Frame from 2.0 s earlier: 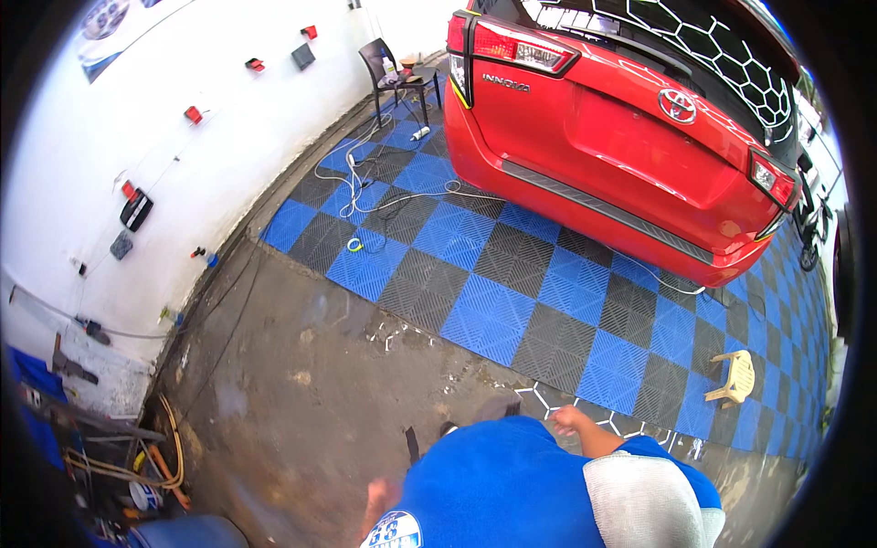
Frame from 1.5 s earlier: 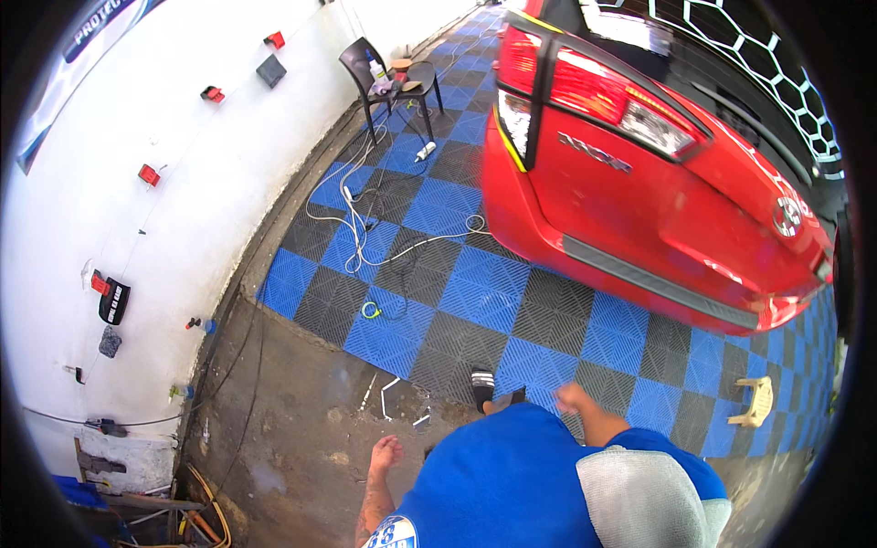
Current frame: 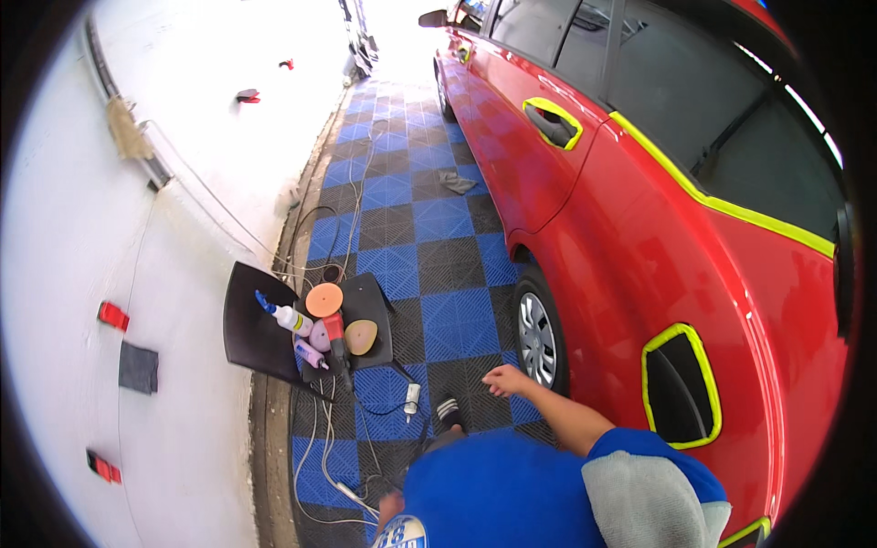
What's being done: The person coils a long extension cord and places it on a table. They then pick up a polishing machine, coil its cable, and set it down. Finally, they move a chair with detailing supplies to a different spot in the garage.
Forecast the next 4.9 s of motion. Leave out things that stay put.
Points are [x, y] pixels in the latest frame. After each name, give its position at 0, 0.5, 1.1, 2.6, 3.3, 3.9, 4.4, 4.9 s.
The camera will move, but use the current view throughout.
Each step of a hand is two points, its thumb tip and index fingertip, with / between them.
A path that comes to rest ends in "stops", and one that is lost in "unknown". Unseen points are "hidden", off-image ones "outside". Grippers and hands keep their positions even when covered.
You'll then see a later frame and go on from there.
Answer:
long off-white extension cord: [329, 342] [329, 342] [329, 342] [172, 222] [344, 222] [367, 173] [375, 174] [440, 115]
left hand: [406, 495]/[404, 491] [368, 299]/[373, 303] [374, 302]/[377, 306] [339, 219]/[342, 219] [290, 163]/[281, 160] [361, 79]/[358, 83] [325, 96]/[324, 96] [383, 70]/[380, 73]
right hand: [483, 377]/[485, 381] [498, 298]/[500, 304] [378, 176]/[379, 180] [155, 119]/[150, 119] [295, 152]/[276, 165] [283, 185]/[281, 184] [308, 139]/[303, 145] [274, 175]/[274, 173]

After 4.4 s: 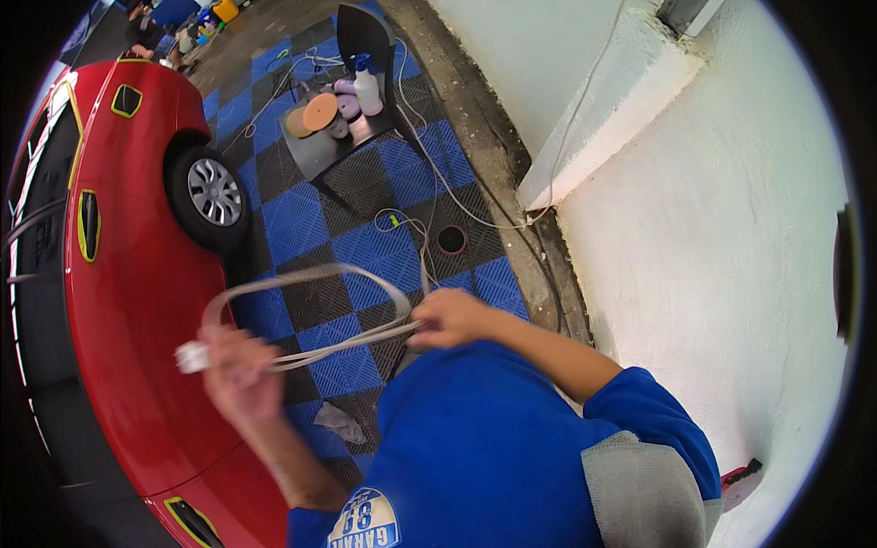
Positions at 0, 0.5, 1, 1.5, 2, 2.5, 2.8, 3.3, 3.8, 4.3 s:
long off-white extension cord: [315, 322] [198, 400] [340, 316] [397, 329] [149, 320] [303, 276] [288, 258] [288, 252] [221, 370] [259, 269]
left hand: [206, 338]/[218, 354] [140, 404]/[146, 402] [288, 354]/[310, 363] [316, 325]/[327, 342] [101, 384]/[112, 393] [219, 323]/[239, 326] [234, 305]/[256, 323] [138, 325]/[145, 336] [143, 333]/[156, 328] [141, 293]/[153, 289]
right hand: [418, 344]/[435, 330] [550, 285]/[561, 296] [411, 367]/[422, 352] [514, 332]/[520, 328] [565, 346]/[573, 342] [261, 354]/[252, 335] [349, 305]/[343, 290] [543, 345]/[544, 335] [553, 253]/[548, 247] [483, 323]/[481, 310]

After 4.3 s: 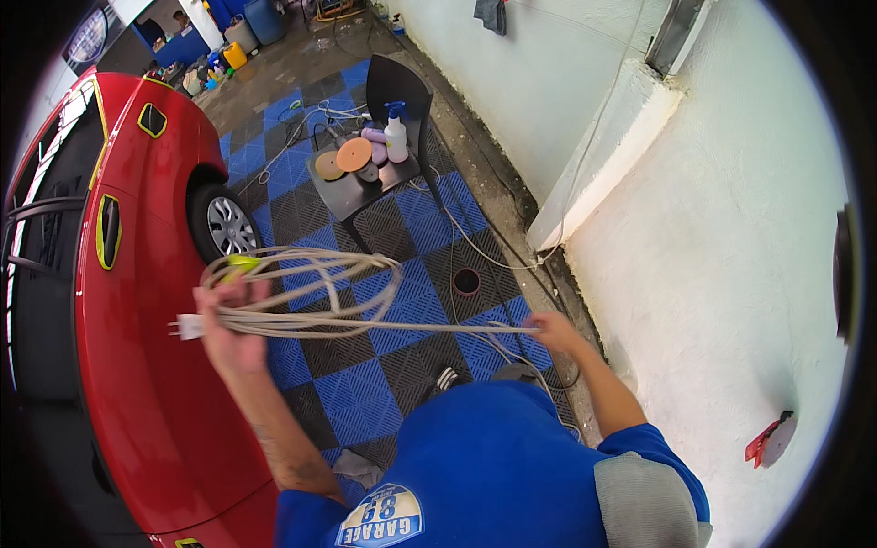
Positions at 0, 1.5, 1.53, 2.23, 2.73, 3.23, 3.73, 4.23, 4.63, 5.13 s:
long off-white extension cord: [304, 295] [331, 510] [342, 513] [528, 477] outside [549, 536] [478, 492] [448, 311] [454, 116] outside
left hand: [198, 285]/[215, 282] outside outside [483, 524]/[503, 518] outside outside/[513, 546] outside [306, 406]/[340, 393] [420, 94]/[433, 93] outside
right hand: [529, 334]/[524, 324] [629, 325]/[634, 323] [623, 318]/[628, 316] [560, 419]/[535, 420] [596, 281]/[597, 275] [543, 535]/[522, 546] [579, 291]/[567, 284] [555, 173]/[552, 175] [514, 76]/[513, 78] [508, 7]/[507, 7]

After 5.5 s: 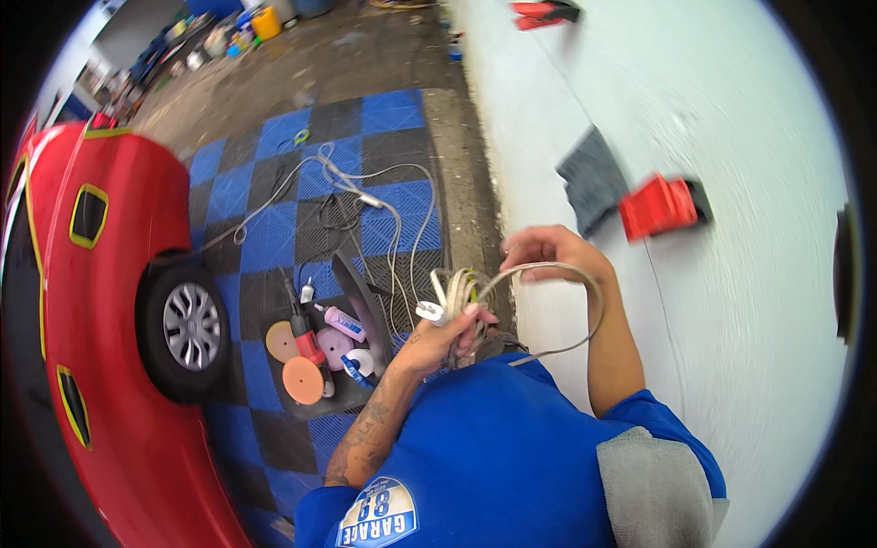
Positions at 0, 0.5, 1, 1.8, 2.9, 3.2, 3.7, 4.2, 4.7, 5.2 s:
long off-white extension cord: [469, 308] [413, 255] [398, 235] [396, 146] outside outside outside outside outside [339, 1]
left hand: [477, 310]/[493, 320] [416, 261]/[413, 262] [424, 254]/[387, 236] [371, 314]/[342, 289] [357, 238]/[328, 248] [382, 116]/[356, 98] [379, 122]/[384, 138] [388, 46]/[375, 40] [300, 165]/[300, 176] [331, 13]/[328, 14]
right hand: [527, 273]/[513, 251] [419, 219]/[421, 228] [427, 232]/[414, 233] [409, 124]/[408, 127] outside outside outside outside outside outside

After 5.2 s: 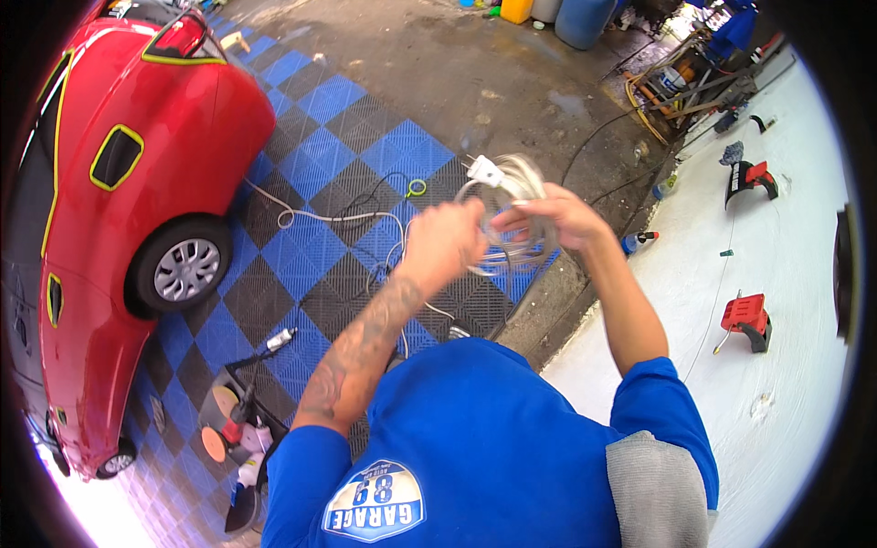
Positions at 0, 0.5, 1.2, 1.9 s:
long off-white extension cord: [507, 216] [469, 295] [691, 197] [509, 202]
left hand: [471, 232]/[464, 227] [435, 220]/[423, 220] [382, 275]/[377, 279] [425, 271]/[418, 265]
right hand: [523, 199]/[512, 201] [491, 243]/[464, 255] [774, 176]/[761, 151] [603, 174]/[592, 163]

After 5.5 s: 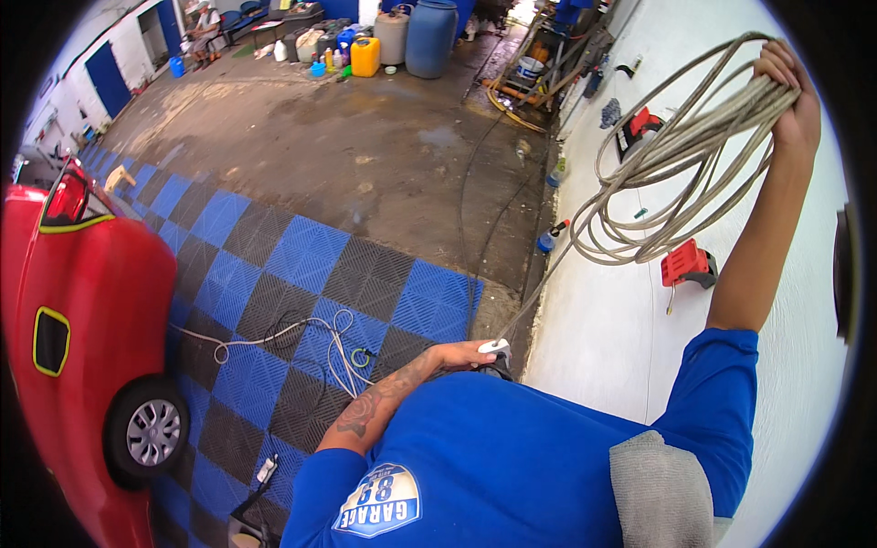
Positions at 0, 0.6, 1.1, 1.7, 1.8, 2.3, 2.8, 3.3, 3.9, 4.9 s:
long off-white extension cord: [685, 158] [456, 276] [374, 368] [390, 365] [386, 353] [348, 377] [373, 226] [376, 110] [269, 83] [212, 110]
left hand: [495, 358]/[510, 349] [348, 287]/[341, 297] [299, 402]/[318, 401] [260, 422]/[288, 411] [263, 420]/[288, 412] [340, 425]/[319, 352] [363, 302]/[314, 241] [353, 150]/[356, 138] [255, 54]/[257, 55] [203, 108]/[201, 109]

